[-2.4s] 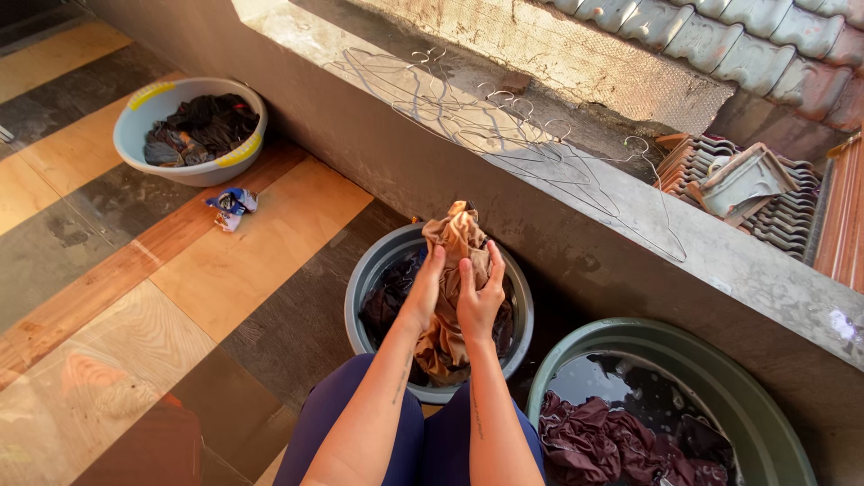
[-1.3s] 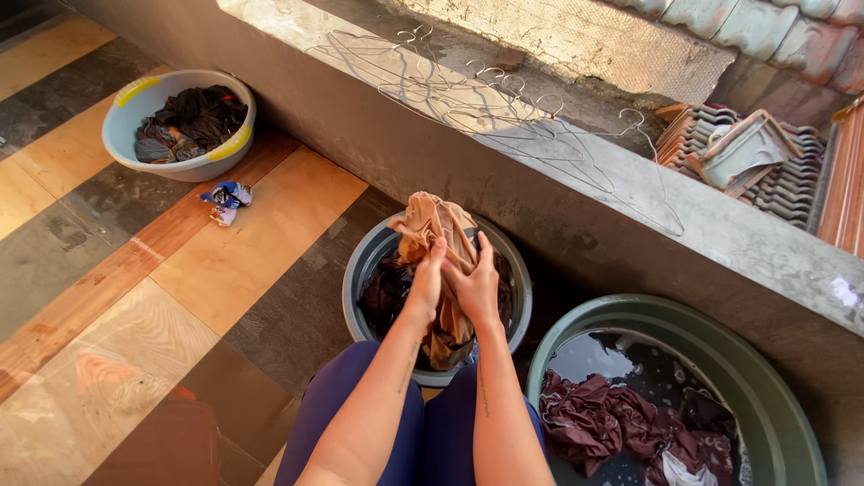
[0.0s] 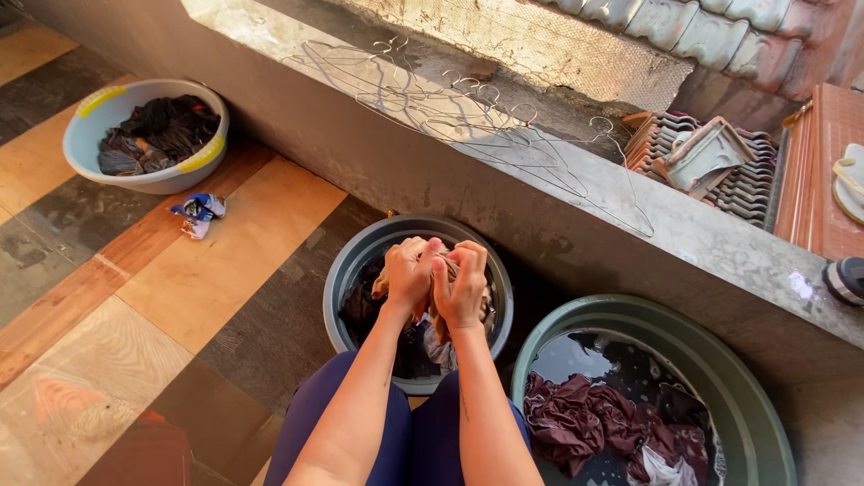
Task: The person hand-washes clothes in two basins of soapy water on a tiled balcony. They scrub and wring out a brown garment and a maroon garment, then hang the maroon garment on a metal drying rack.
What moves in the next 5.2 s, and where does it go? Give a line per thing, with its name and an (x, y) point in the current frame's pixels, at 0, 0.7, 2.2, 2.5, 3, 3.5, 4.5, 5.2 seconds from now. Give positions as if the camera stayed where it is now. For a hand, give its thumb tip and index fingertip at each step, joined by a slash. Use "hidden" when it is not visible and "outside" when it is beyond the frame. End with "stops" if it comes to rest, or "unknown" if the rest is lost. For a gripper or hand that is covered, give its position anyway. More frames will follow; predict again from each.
tan-brown garment: (429, 290) (436, 279) (435, 289) (442, 304) (447, 316) (438, 309) (428, 330) (444, 316)
left hand: (437, 240)/(437, 253) (410, 235)/(415, 227) (405, 232)/(414, 257) (424, 258)/(434, 234) (429, 257)/(440, 265) (446, 264)/(433, 257) (429, 260)/(439, 276) (455, 304)/(453, 252)
right hand: (438, 259)/(453, 255) (460, 266)/(475, 237) (422, 268)/(441, 242) (426, 265)/(447, 249) (445, 246)/(441, 260) (485, 246)/(449, 237) (441, 252)/(444, 273) (502, 246)/(480, 267)

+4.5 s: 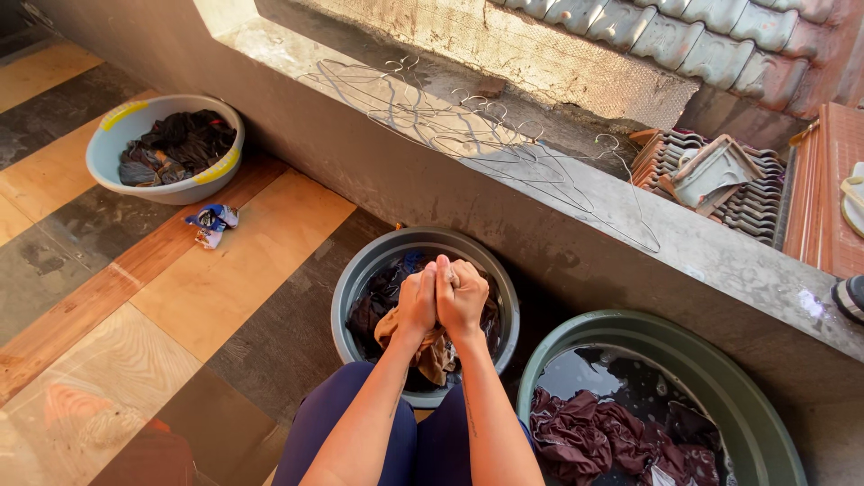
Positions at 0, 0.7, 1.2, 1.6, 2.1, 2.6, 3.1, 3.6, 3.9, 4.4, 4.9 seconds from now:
tan-brown garment: (429, 335) (446, 321) (447, 298) (439, 313) (444, 333) (433, 312) (431, 303) (416, 320) (427, 308) (424, 318) (452, 298)
left hand: (431, 265)/(441, 281) (455, 309)/(454, 257) (433, 290)/(435, 259) (455, 296)/(447, 253) (416, 260)/(439, 272) (457, 276)/(444, 262) (412, 264)/(441, 266) (437, 261)/(444, 269) (448, 266)/(440, 272) (426, 261)/(439, 276) (461, 282)/(436, 261)
right hand: (442, 257)/(446, 278) (503, 252)/(481, 272) (515, 262)/(538, 254) (465, 263)/(475, 259) (421, 272)/(427, 264) (482, 257)/(472, 260) (415, 277)/(429, 245) (448, 260)/(451, 262) (467, 254)/(465, 253) (439, 263)/(439, 270) (486, 254)/(478, 265)

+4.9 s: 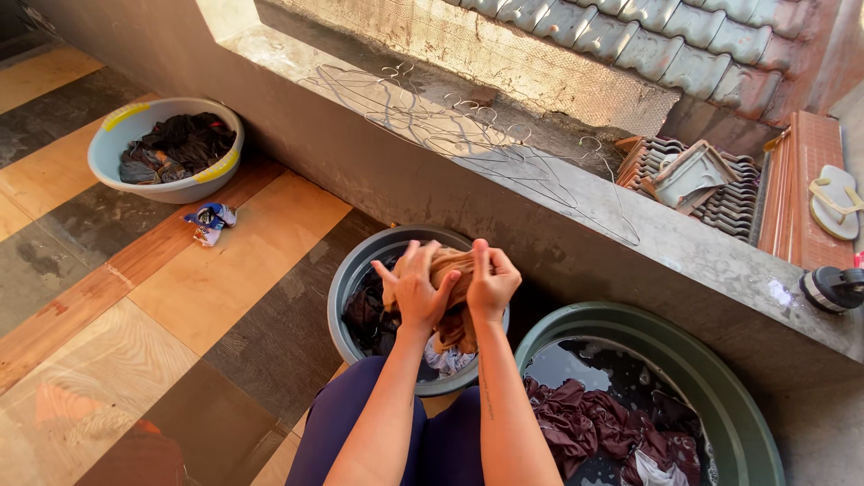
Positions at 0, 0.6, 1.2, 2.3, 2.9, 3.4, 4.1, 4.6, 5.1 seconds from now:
tan-brown garment: (448, 286) (454, 308) (457, 286) (437, 318) (438, 334) (441, 330) (440, 336) (443, 331) (442, 340)
left hand: (458, 270)/(434, 250) (420, 244)/(437, 261) (449, 259)/(430, 243) (427, 251)/(407, 236) (422, 250)/(427, 265) (456, 259)/(428, 250) (435, 244)/(446, 266) (426, 248)/(458, 246) (437, 254)/(454, 276)
right hand: (482, 245)/(474, 257) (433, 252)/(437, 251) (492, 246)/(483, 247) (464, 254)/(461, 258) (429, 261)/(438, 252) (470, 255)/(469, 266) (455, 251)/(456, 263) (450, 252)/(456, 242) (454, 250)/(457, 266)

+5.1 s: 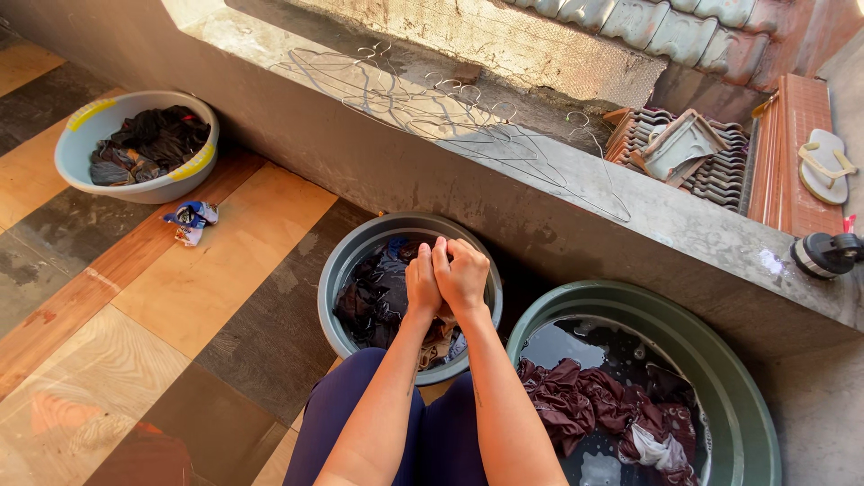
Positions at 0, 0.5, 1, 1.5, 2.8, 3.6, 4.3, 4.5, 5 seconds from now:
tan-brown garment: (436, 331) (475, 298) (441, 284) (490, 279) (579, 374) stops
pale grey patterned garment: (440, 344) (440, 344) (440, 344) (440, 344) (431, 331) (440, 272) (441, 259) (440, 256) (446, 246)
left hand: (424, 245)/(443, 266) (489, 310)/(484, 272) (433, 259)/(426, 244) (474, 263)/(475, 239) (437, 263)/(423, 238) (411, 267)/(408, 229) (419, 243)/(412, 243) (416, 239)/(408, 239) (465, 293)/(426, 236)
right hand: (440, 240)/(445, 255) (542, 225)/(525, 244) (441, 252)/(452, 224) (535, 221)/(541, 244) (417, 285)/(426, 276) (443, 232)/(447, 241) (474, 226)/(480, 234) (484, 220)/(490, 227) (463, 203)/(466, 208)

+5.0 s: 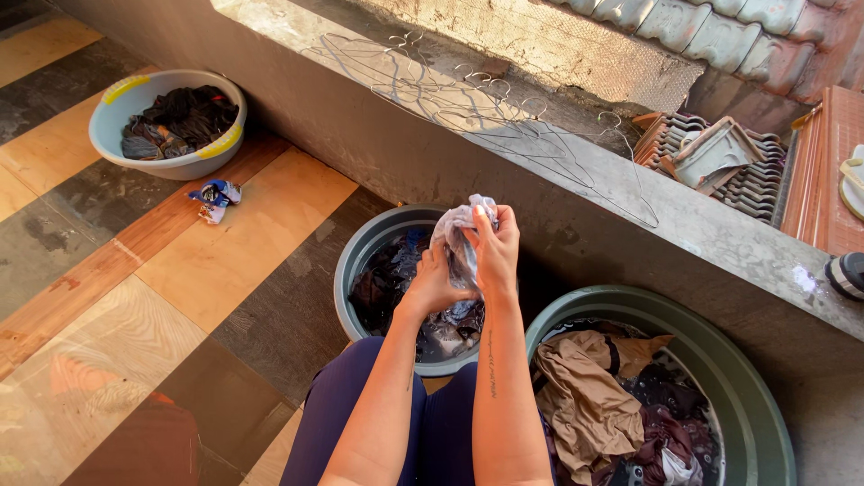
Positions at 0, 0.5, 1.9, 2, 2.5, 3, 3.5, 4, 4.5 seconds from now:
pale grey patterned garment: (460, 250) (446, 249) (441, 274) (437, 277) (450, 274) (471, 278) (459, 282) (446, 294) (440, 305)
left hand: (476, 298)/(439, 237) (424, 236)/(426, 224) (436, 239)/(444, 232) (430, 234)/(437, 227) (432, 240)/(418, 230) (455, 282)/(445, 277) (416, 236)/(409, 239) (443, 229)/(451, 220) (456, 247)/(456, 271)
right hand: (480, 208)/(483, 213) (484, 241)/(491, 208) (460, 254)/(465, 231) (456, 249)/(455, 240) (481, 216)/(494, 220) (519, 210)/(524, 229) (515, 229)/(526, 258) (456, 212)/(456, 201) (484, 213)/(474, 247)

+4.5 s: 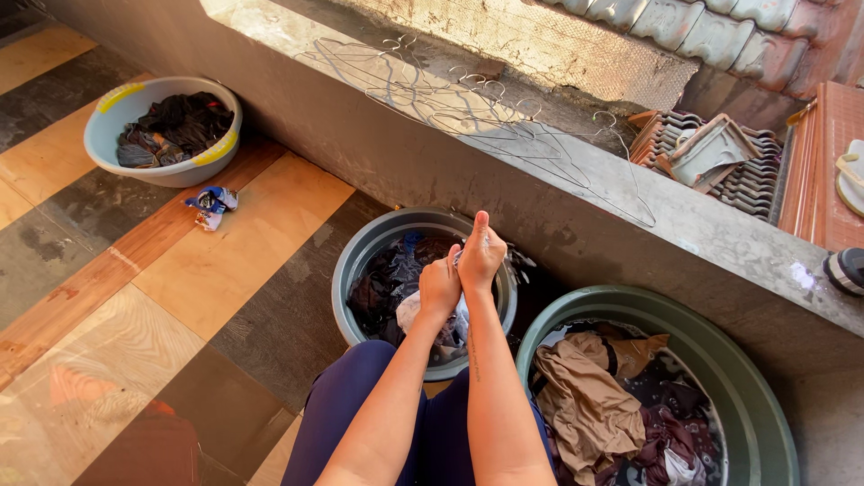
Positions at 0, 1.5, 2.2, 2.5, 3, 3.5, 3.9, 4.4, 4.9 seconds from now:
left hand: (455, 249)/(455, 274) (395, 244)/(412, 240) (423, 243)/(435, 261) (453, 253)/(439, 246) (417, 234)/(438, 254) (454, 248)/(445, 242) (405, 226)/(437, 235) (448, 237)/(452, 244) (423, 229)/(439, 229)
right hand: (482, 215)/(473, 249) (419, 255)/(423, 238) (433, 242)/(442, 254) (467, 233)/(461, 247) (432, 247)/(428, 241) (473, 231)/(468, 244) (426, 250)/(436, 224) (460, 233)/(463, 245) (428, 251)/(441, 226)

